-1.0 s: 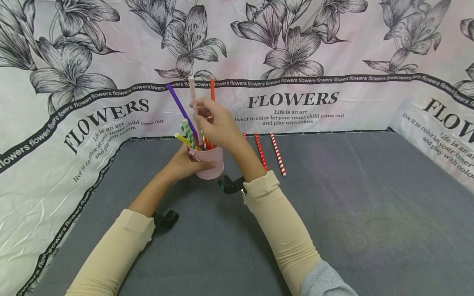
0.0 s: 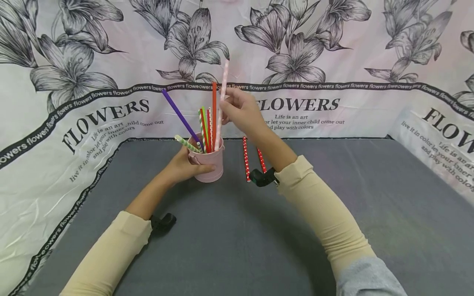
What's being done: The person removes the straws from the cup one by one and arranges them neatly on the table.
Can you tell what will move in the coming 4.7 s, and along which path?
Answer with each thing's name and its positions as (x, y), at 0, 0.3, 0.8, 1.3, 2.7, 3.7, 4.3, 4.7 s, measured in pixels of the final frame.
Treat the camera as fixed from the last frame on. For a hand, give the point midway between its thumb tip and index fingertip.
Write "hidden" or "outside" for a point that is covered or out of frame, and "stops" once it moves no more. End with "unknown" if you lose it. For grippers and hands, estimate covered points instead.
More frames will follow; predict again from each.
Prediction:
pale pink patterned straw: (221, 104) (219, 121) (230, 134) (246, 140) (289, 153) (299, 158) (296, 157) (292, 158)
right hand: (222, 99) (219, 110) (229, 121) (243, 130) (286, 146) (296, 152) (293, 153) (291, 154)

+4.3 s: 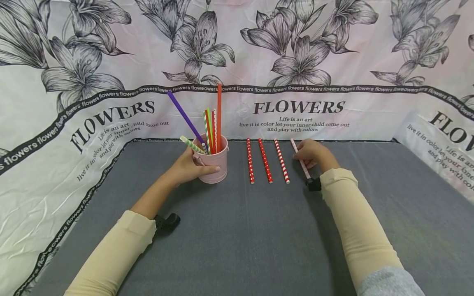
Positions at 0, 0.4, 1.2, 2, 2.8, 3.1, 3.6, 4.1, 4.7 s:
green and white striped straw: (193, 146) (193, 146) (193, 146) (193, 146) (193, 146) (193, 146) (193, 146) (195, 144) (201, 137)
right hand: (297, 155) (295, 156) (297, 154) (248, 147) (206, 151) (204, 150) (204, 150) (206, 152) (209, 147)

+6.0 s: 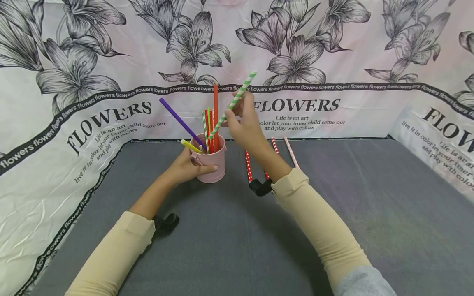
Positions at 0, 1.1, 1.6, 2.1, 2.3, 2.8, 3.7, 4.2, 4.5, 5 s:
green and white striped straw: (231, 107) (266, 121) (280, 129) (290, 136) (296, 139) (303, 144) (307, 152) (307, 156) (310, 158) (310, 160)
right hand: (233, 103) (267, 109) (280, 118) (290, 124) (295, 128) (301, 135) (305, 144) (307, 149) stops

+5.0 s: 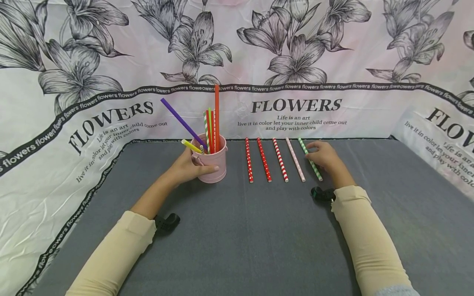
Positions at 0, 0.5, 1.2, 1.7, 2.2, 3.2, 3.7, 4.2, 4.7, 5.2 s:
yellow straw: (193, 146) (193, 146) (193, 146) (193, 146) (193, 146) (193, 146) (188, 143) (188, 143) (188, 143) (193, 134)
right hand: (309, 152) (310, 152) (310, 148) (294, 140) (255, 143) (208, 146) (201, 150) (201, 151) (201, 152) (202, 146)

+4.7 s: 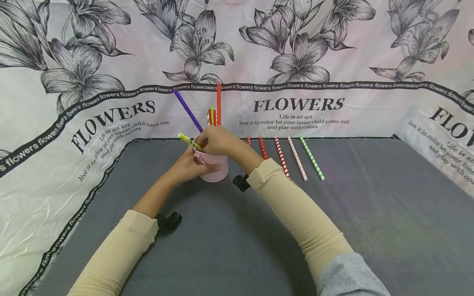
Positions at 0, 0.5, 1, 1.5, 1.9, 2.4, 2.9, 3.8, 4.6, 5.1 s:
yellow straw: (190, 142) (195, 133) (202, 123) (211, 111) (215, 102) (228, 100) (234, 107) (245, 122) (263, 130) (275, 132)
right hand: (203, 151) (204, 145) (206, 133) (212, 116) (215, 108) (226, 104) (232, 111) (247, 126) (267, 132) (280, 134)

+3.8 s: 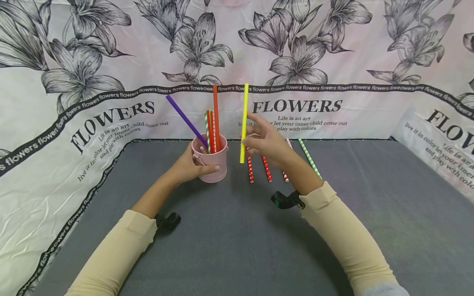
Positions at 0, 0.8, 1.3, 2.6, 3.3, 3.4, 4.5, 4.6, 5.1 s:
yellow straw: (244, 123) (263, 131) (275, 133) (324, 149) (328, 157) (328, 157) (328, 159) (328, 159) (330, 163)
right hand: (246, 127) (266, 133) (278, 135) (326, 150) (332, 159) (332, 160) (331, 159) (332, 159) (333, 155)

